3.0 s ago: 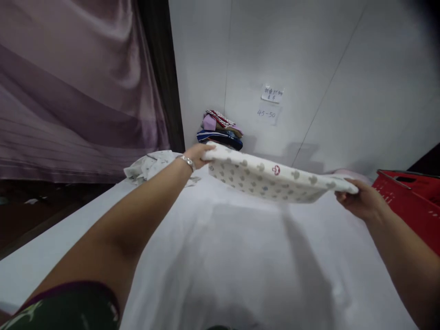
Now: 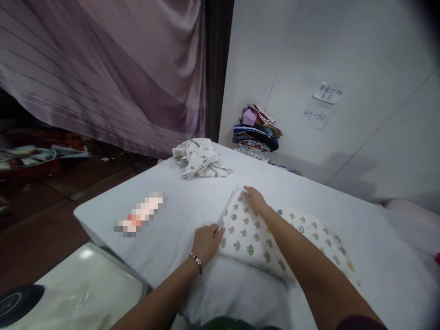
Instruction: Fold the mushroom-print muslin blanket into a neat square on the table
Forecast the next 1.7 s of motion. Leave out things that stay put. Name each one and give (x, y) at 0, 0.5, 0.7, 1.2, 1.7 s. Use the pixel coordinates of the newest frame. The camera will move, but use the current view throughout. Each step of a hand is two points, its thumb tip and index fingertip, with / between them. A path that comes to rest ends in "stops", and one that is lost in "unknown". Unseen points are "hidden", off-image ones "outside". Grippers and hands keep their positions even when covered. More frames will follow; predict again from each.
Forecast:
mushroom-print muslin blanket: (285, 240) (280, 233) (280, 233) (288, 237) (288, 237)
left hand: (223, 228)/(218, 238) (222, 230)/(217, 243) (222, 229)/(219, 242) (237, 220)/(237, 211) (254, 207)/(247, 195)
right hand: (245, 194)/(243, 188) (239, 191)/(236, 189) (237, 192)/(234, 189) (256, 216)/(254, 205) (297, 219)/(300, 210)

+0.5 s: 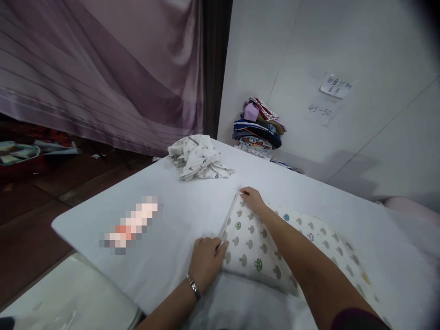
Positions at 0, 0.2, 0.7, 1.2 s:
mushroom-print muslin blanket: (292, 246) (292, 246) (303, 252) (303, 252)
left hand: (227, 242)/(221, 256) (226, 240)/(223, 254) (243, 230)/(243, 220) (260, 213)/(251, 199)
right hand: (243, 194)/(239, 191) (241, 195)/(237, 192) (262, 223)/(260, 211) (306, 225)/(308, 215)

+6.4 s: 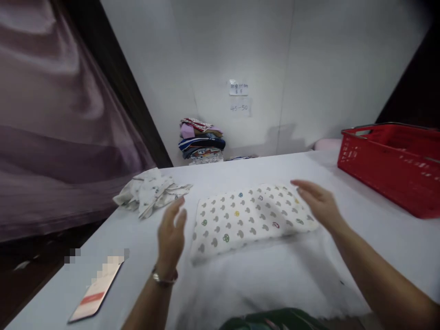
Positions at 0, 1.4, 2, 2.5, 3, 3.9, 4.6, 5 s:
mushroom-print muslin blanket: (249, 216) (248, 215) (245, 223) (247, 224) stops
right hand: (301, 195)/(297, 187) (309, 220)/(315, 224) (314, 238)/(313, 229) (285, 192)/(286, 198) (287, 193)/(288, 199) (287, 193)/(290, 197) (273, 201)/(274, 191) (275, 202)/(278, 193)

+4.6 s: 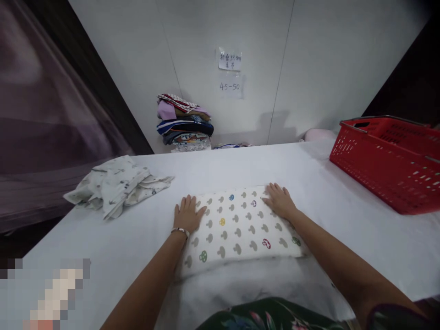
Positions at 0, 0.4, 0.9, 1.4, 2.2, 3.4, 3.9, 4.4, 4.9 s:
mushroom-print muslin blanket: (237, 225) (237, 225) (237, 224) (234, 224) (228, 223) stops
left hand: (203, 207)/(194, 197) (198, 207)/(191, 199) (183, 218)/(177, 211) (179, 235)/(170, 235) (284, 204)/(281, 206) (285, 194)/(285, 196) (288, 194)/(285, 196) (290, 194)/(290, 198) (287, 195)/(285, 195)
right hand: (265, 198)/(266, 186) (267, 198)/(270, 187) (284, 207)/(285, 196) (301, 217)/(297, 210) (290, 214)/(284, 204) (290, 195)/(286, 198) stops

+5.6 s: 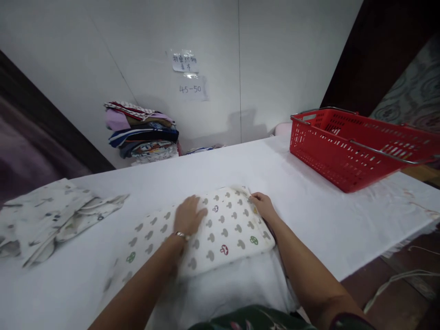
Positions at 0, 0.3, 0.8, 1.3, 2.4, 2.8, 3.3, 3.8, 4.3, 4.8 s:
mushroom-print muslin blanket: (199, 237) (197, 235) (190, 233) (188, 235) (209, 238) (207, 239) (211, 237) stops
left hand: (203, 209)/(200, 199) (192, 214)/(186, 203) (234, 192)/(236, 187) (237, 192)/(239, 185) (161, 229)/(159, 217) (124, 232)/(129, 235) (136, 225)/(136, 228) (133, 220)/(134, 221) (137, 221)/(140, 223) (137, 217)/(136, 221)
right hand: (250, 197)/(250, 200) (250, 198)/(248, 201) (248, 199)/(246, 200) (249, 199)/(248, 201) (231, 208)/(233, 195) stops

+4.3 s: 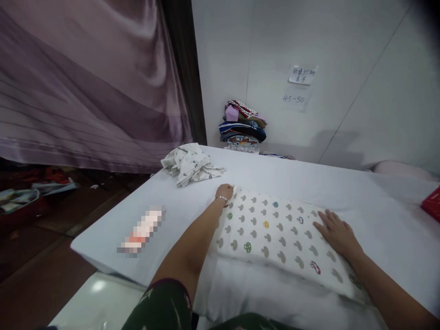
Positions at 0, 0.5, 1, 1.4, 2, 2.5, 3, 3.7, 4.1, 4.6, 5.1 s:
left hand: (235, 188)/(234, 191) (234, 186)/(230, 188) (237, 184)/(230, 191) (234, 187)/(230, 191) (229, 187)/(229, 197) (230, 199)/(229, 198) (214, 226)/(211, 230) (211, 251)/(208, 248) (208, 249)/(205, 251) (213, 246)/(208, 246) (217, 237)/(215, 229)
right hand: (319, 225)/(320, 214) (319, 226)/(319, 214) (319, 226)/(319, 214) (319, 225)/(319, 214) (310, 228)/(312, 216) (298, 243)/(296, 226) (281, 265)/(276, 241) unknown

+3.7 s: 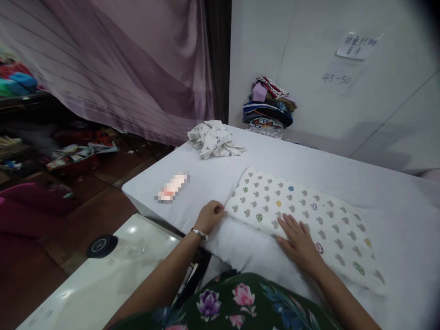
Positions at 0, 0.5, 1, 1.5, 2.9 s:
left hand: (225, 212)/(223, 210) (223, 210)/(220, 211) (227, 209)/(223, 208) (232, 202)/(230, 197) (250, 192)/(245, 180)

